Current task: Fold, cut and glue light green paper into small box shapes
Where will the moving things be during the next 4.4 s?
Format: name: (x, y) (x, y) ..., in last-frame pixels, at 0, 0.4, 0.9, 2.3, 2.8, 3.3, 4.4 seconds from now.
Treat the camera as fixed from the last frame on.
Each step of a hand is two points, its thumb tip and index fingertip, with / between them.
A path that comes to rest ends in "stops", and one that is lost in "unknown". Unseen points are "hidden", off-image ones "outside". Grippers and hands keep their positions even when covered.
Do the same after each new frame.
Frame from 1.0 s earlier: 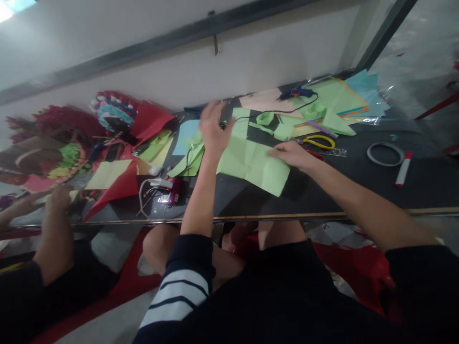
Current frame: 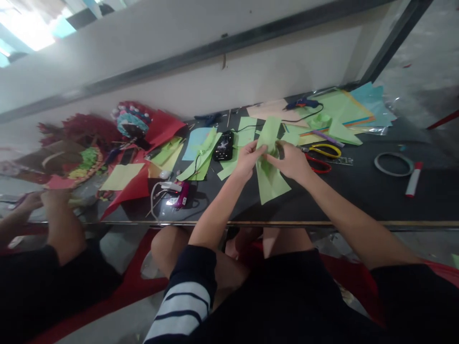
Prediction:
creased light green paper sheet: (270, 170) (270, 160) (275, 158) (262, 176) (267, 181) (267, 180) (265, 183)
left hand: (271, 144)/(269, 142) (244, 147)/(245, 144) (271, 159)/(264, 138) (274, 142)/(272, 143) (276, 138)/(275, 141) (276, 140)/(275, 141) (267, 143)/(261, 148)
right hand: (263, 155)/(270, 146) (289, 147)/(298, 152) (289, 152)/(292, 153) (268, 143)/(274, 145) (276, 140)/(279, 143) (275, 139)/(277, 142) (271, 143)/(277, 149)

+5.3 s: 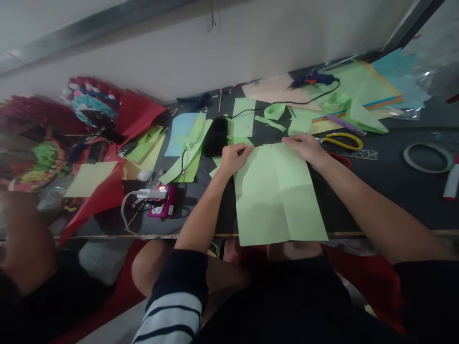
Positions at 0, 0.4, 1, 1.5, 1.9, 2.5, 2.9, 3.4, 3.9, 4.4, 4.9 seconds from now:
creased light green paper sheet: (277, 193) (275, 177) (268, 169) (276, 179) (277, 178) (281, 175) (275, 167) (275, 162) (276, 163) (271, 149) (267, 141)
left hand: (253, 146)/(245, 157) (243, 129)/(237, 137) (251, 132)/(242, 145) (240, 137)/(233, 152) (243, 134)/(233, 153) (241, 131)/(231, 153) (233, 123)/(233, 145) (240, 135)/(233, 154) (245, 134)/(234, 155) (234, 129)/(232, 147) (235, 135)/(232, 149)
right hand: (276, 141)/(283, 144) (296, 126)/(301, 143) (298, 122)/(311, 142) (295, 126)/(312, 143) (298, 130)/(316, 144) (301, 124)/(318, 143) (286, 135)/(300, 145) (297, 131)/(311, 142) (301, 132)/(311, 142) (295, 132)/(312, 145) (293, 134)/(306, 144)

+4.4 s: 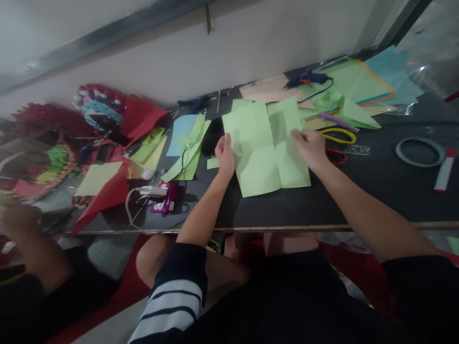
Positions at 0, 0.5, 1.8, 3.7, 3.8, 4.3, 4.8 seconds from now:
creased light green paper sheet: (266, 148) (262, 140) (266, 140) (273, 166) (269, 165) (258, 177) (245, 175)
left hand: (230, 130)/(229, 147) (232, 136)/(228, 148) (240, 137)/(232, 137) (255, 112)/(242, 116) (256, 112)/(242, 116) (263, 108)/(250, 105) (275, 134)/(269, 118)
right hand: (289, 131)/(305, 143) (288, 133)/(299, 143) (304, 113)/(300, 132) (272, 112)/(281, 103) (273, 108)/(280, 106) (265, 118)/(272, 105) (268, 128)/(270, 135)

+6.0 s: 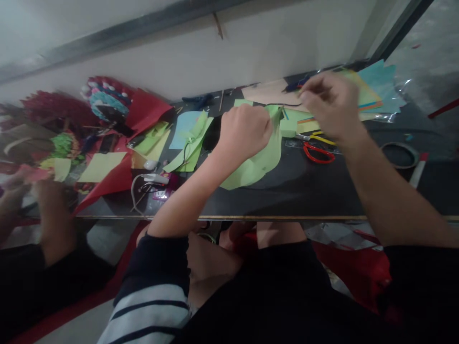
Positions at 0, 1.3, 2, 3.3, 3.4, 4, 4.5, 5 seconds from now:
creased light green paper sheet: (257, 162) (265, 168) (249, 164) (257, 169) (254, 171) (267, 182) (268, 179) (271, 173)
left hand: (268, 121)/(262, 136) (269, 123)/(268, 101) (278, 126)/(272, 121) (268, 111)/(255, 127) (264, 115)/(246, 129) (253, 144)/(249, 152) (251, 145)/(250, 151) (246, 133)/(242, 142)
right hand: (291, 98)/(298, 100) (284, 119)/(292, 124) (273, 121)/(282, 121) (272, 114)/(280, 124) (273, 109)/(280, 122) (272, 138)/(276, 144) (276, 136)/(280, 142) (280, 135)/(295, 146)

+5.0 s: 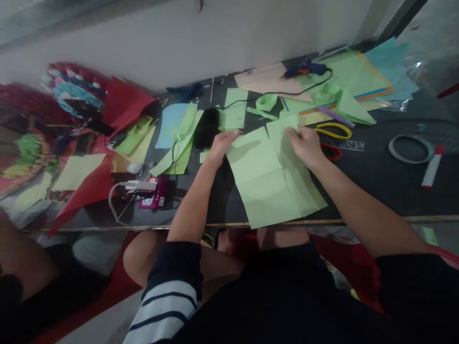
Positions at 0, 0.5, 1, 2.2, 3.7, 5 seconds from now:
creased light green paper sheet: (271, 172) (268, 156) (271, 155) (253, 154) (254, 157) (256, 159)
left hand: (242, 129)/(238, 138) (240, 129)/(227, 145) (242, 127)/(228, 144) (234, 126)/(224, 140) (238, 126)/(227, 143) (239, 128)/(228, 144)
right hand: (280, 129)/(297, 142) (294, 120)/(308, 135) (297, 118)/(311, 133) (311, 106)/(323, 128) (300, 106)/(314, 130) (302, 107)/(316, 130)

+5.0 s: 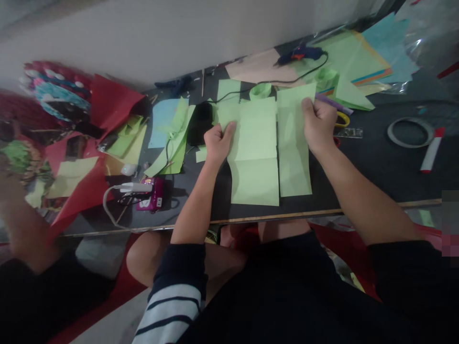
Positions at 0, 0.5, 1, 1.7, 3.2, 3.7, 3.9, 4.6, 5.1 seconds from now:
creased light green paper sheet: (253, 153) (254, 153) (253, 153) (253, 153) (242, 164) (241, 158) (239, 156) (238, 155) (240, 160)
narrow light green paper strip: (294, 141) (294, 141) (293, 141) (293, 142) (281, 136) (280, 147) (280, 146) (280, 140) hidden
left hand: (234, 122)/(223, 139) (234, 119)/(222, 140) (235, 120)/(221, 139) (235, 120)/(222, 140) (254, 138)/(251, 121) (263, 138)/(264, 140) (264, 139)/(261, 145) (263, 136)/(261, 143) (259, 138)/(266, 131)
right hand: (298, 94)/(314, 119) (298, 100)/(314, 119) (298, 92)/(313, 119) (296, 96)/(313, 120) (281, 104)/(286, 93) (274, 119)/(282, 94) unknown

